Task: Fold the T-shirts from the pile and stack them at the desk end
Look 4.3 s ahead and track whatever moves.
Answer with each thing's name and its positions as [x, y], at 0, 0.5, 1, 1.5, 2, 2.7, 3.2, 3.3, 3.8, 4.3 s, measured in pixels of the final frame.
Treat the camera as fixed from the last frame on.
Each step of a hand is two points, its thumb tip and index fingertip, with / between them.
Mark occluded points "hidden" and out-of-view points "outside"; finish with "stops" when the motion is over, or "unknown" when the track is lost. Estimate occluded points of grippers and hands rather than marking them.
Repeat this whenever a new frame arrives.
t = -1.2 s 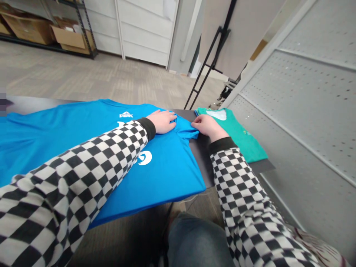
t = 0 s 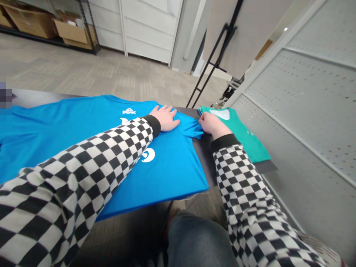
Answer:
left hand: [179, 120]/[176, 111] [181, 123]/[182, 115] [181, 120]/[183, 118] [188, 130]/[190, 125] [194, 134]/[193, 136] [194, 128]/[192, 129] [195, 127]/[192, 129] [195, 126]/[192, 129] [195, 124]/[192, 127] [192, 133]/[186, 135]
right hand: [200, 120]/[198, 121] [179, 130]/[180, 119] [203, 116]/[204, 124] [199, 128]/[203, 134] [202, 124]/[204, 129] [196, 130]/[201, 134] [195, 136]/[199, 136] [195, 133]/[201, 135] [196, 128]/[197, 127] [196, 131]/[200, 130]

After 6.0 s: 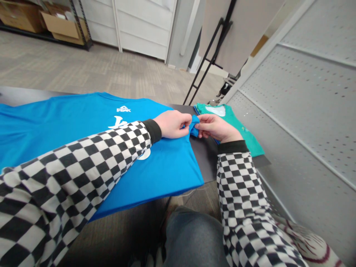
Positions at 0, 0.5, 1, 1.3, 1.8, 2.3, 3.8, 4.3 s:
left hand: [186, 130]/[186, 129] [183, 134]/[183, 134] [185, 132]/[186, 135] [185, 135]/[189, 138] [185, 138]/[190, 142] [191, 139]/[199, 139] [196, 143]/[198, 133] [176, 118]/[176, 110]
right hand: [194, 127]/[192, 125] [195, 133]/[194, 131] [194, 130]/[197, 138] [199, 118]/[200, 135] [190, 127]/[193, 127] [195, 121]/[192, 121] [200, 121]/[197, 120] [174, 123]/[174, 113]

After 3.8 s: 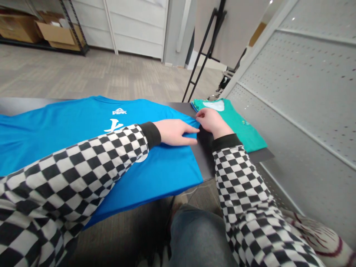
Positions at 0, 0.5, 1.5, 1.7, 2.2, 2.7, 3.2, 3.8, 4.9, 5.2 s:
bright blue T-shirt with white marathon print: [107, 152] [107, 151] [109, 153] [113, 157] [113, 157] [120, 155] [123, 153] [121, 153] stops
left hand: [193, 140]/[196, 130] [172, 116]/[173, 108] [168, 109]/[164, 102] [164, 104]/[162, 96] outside/[11, 160] outside outside outside outside outside
right hand: [198, 117]/[195, 116] [171, 121]/[171, 112] [176, 120]/[183, 112] [176, 120]/[182, 111] [177, 121]/[182, 112] [152, 113]/[156, 100] [10, 132]/outside outside outside outside

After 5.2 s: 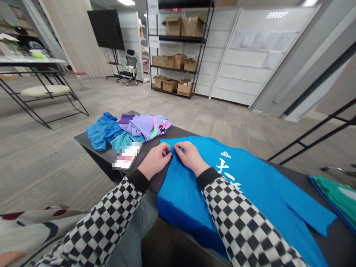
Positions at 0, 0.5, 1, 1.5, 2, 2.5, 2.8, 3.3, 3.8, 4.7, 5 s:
left hand: [170, 154]/[170, 152] [167, 155]/[174, 155] [167, 156]/[173, 155] [164, 156]/[172, 155] [162, 160]/[167, 157] [163, 154]/[166, 148] [169, 143]/[171, 143] [169, 148]/[169, 140] [170, 146]/[170, 142] [184, 148]/[185, 141] [186, 150]/[185, 140]
right hand: [175, 148]/[172, 150] [175, 148]/[173, 150] [175, 148]/[172, 149] [176, 150]/[172, 151] [171, 155]/[168, 156] [173, 156]/[168, 155] [175, 159]/[170, 157] [168, 162]/[169, 148] [172, 154]/[176, 145] [189, 148]/[194, 142] [214, 145]/[217, 141]

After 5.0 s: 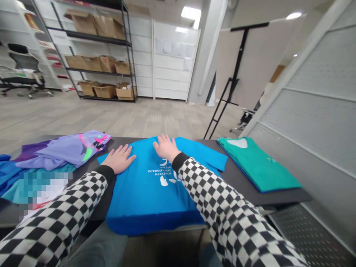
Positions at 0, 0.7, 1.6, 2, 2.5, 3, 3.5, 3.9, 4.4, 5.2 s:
left hand: [134, 156]/[132, 147] [137, 155]/[133, 145] [172, 147]/[165, 138] [167, 144]/[158, 134] [168, 146]/[158, 136] [163, 144]/[149, 136] [148, 138]/[145, 138] [145, 137]/[145, 138] [164, 145]/[157, 137] [194, 163]/[198, 157]
right hand: [156, 142]/[159, 138] [202, 152]/[206, 145] [173, 147]/[176, 139] [175, 144]/[181, 138] [174, 147]/[179, 139] [174, 147]/[180, 138] [174, 146]/[179, 139] [174, 146]/[179, 138] [176, 145]/[181, 138] [194, 184]/[190, 164]

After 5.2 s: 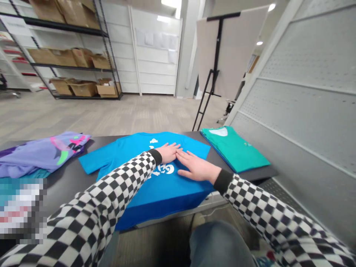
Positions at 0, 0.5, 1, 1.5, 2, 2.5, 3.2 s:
left hand: [177, 154]/[182, 148] [181, 157]/[183, 148] [198, 172]/[198, 158] [143, 172]/[142, 159] [64, 226]/[70, 225] [86, 213]/[91, 217] [105, 213]/[105, 213]
right hand: [177, 174]/[173, 155] [194, 224]/[182, 189] [198, 179]/[194, 165] [197, 182]/[195, 166] [217, 176]/[216, 174] [211, 189]/[210, 190] [205, 193]/[207, 190]

